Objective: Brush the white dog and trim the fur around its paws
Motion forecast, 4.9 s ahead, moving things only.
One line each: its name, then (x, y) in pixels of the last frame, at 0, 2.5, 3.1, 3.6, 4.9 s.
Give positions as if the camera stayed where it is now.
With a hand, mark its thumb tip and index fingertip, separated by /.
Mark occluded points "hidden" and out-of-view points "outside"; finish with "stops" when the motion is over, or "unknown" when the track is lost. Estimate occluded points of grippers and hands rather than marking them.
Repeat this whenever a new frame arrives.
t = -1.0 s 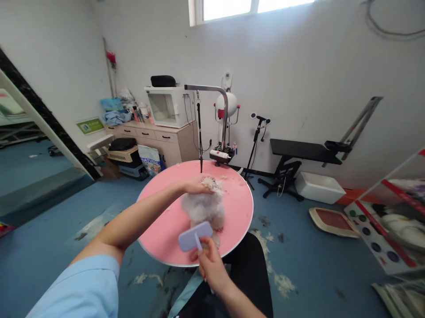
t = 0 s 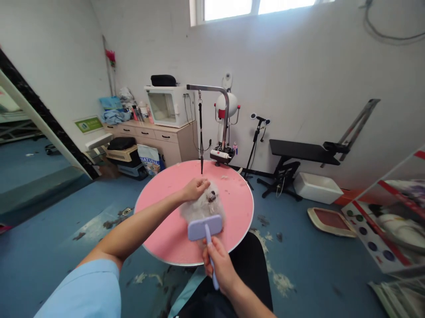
lavender slicker brush: (208, 233) hidden (215, 257) (230, 220) (210, 236)
small white dog: (203, 206) (200, 210) (205, 215) stops
left hand: (210, 182)/(204, 189) (192, 227)/(186, 212) (191, 225)/(193, 223) (189, 225)/(190, 224) (187, 225)/(193, 230)

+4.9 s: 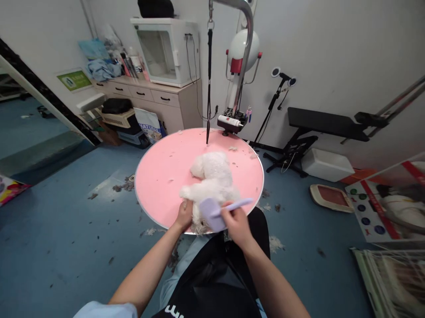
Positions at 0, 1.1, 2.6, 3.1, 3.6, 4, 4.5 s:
lavender slicker brush: (218, 212) (232, 218) (225, 220) (245, 207) (260, 203) (247, 232) (260, 193)
small white dog: (211, 186) hidden (213, 192) (216, 192) (215, 195) (219, 190) (218, 195)
right hand: (228, 204)/(228, 205) (235, 212)/(236, 213) (246, 204)/(244, 205) (254, 197)/(249, 198) (267, 200)/(260, 202) (251, 226)/(249, 219) (249, 197)/(251, 192)

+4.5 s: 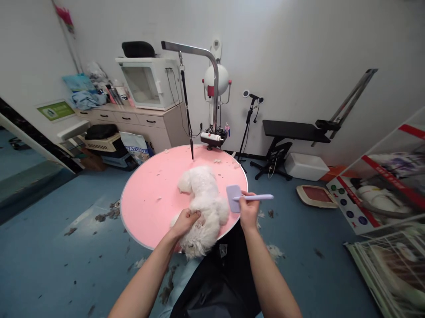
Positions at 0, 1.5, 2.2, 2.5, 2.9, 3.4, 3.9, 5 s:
lavender slicker brush: (241, 198) (210, 239) (249, 237) (249, 245) (240, 257) (244, 233) (212, 225) (256, 226)
small white dog: (205, 205) (201, 207) (204, 211) (203, 210) (202, 207) (203, 212) (202, 206) (215, 206)
left hand: (203, 212)/(203, 219) (192, 240)/(198, 236) (202, 241)/(201, 235) (205, 240)/(202, 233) (208, 240)/(207, 235) (210, 248)/(206, 239) (188, 214)/(188, 212) (218, 242)/(220, 233)
right hand: (231, 203)/(234, 198) (223, 226)/(227, 220) (239, 237)/(244, 233) (241, 245)/(247, 242) (244, 256)/(249, 254) (241, 235)/(243, 231) (220, 223)/(222, 217) (257, 218)/(260, 215)

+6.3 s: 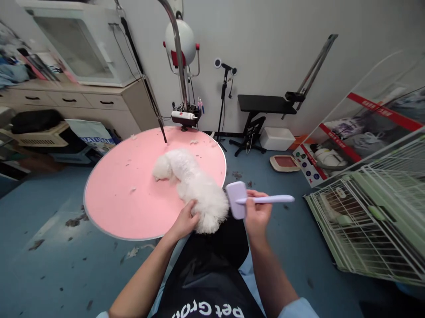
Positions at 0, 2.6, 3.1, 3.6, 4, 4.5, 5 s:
lavender slicker brush: (246, 201) (239, 192) (218, 176) (204, 164) stops
small white dog: (195, 186) (191, 186) (185, 185) (175, 175) (179, 178) (180, 182) (180, 184)
white ear powder bottle: (184, 115) (184, 115) (184, 115) (184, 115) (186, 112) (205, 174) (206, 183)
left hand: (198, 214)/(201, 202) (191, 196)/(190, 185) (176, 194)/(177, 193) (161, 178)/(167, 184) (161, 197)/(161, 198) (174, 191)/(175, 192) (186, 212)/(185, 200)
right hand: (241, 197)/(245, 194) (235, 191)/(236, 188) (219, 169)/(221, 167) (195, 140)/(200, 136) (187, 115)/(193, 114) (205, 184)/(196, 184) (210, 200)/(197, 198)

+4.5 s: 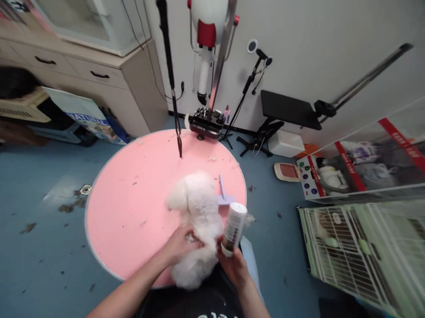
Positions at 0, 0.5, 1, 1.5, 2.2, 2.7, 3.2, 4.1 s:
small white dog: (199, 222) (203, 234) (204, 236) (201, 233) (205, 240) (206, 237) stops
white ear powder bottle: (233, 228) (239, 253) (240, 253) (229, 253) (235, 261) (256, 262) (256, 278) (250, 244)
left hand: (193, 237)/(194, 235) (208, 269)/(208, 254) (192, 270)/(194, 258) (190, 266)/(195, 250) (203, 268)/(204, 252) (204, 267)/(205, 252) (215, 269)/(214, 252) (215, 268)/(213, 252)
right hand: (235, 248)/(221, 238) (245, 282)/(225, 264) (240, 277)/(223, 263) (234, 278)/(220, 260) (238, 286)/(222, 258) (252, 278)/(239, 261) (230, 286)/(231, 260) (252, 246)/(242, 240)

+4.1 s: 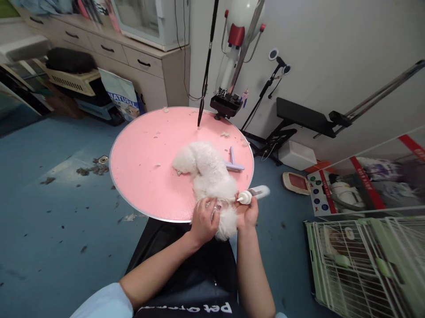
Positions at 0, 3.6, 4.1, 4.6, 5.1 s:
small white dog: (212, 183) (202, 190) (194, 188) (194, 192) (197, 183)
white ear powder bottle: (254, 194) (216, 145) stops
metal forceps: hidden (258, 268) (236, 237) (222, 219) (224, 230)
left hand: (216, 211)/(217, 198) (209, 212)/(204, 213) (186, 218)/(189, 208) (187, 222)/(193, 209) (194, 207)/(199, 198)
right hand: (255, 197)/(246, 194) (233, 247)/(224, 244) (210, 211)/(203, 206) (209, 215)/(201, 209) (228, 211)/(222, 209)

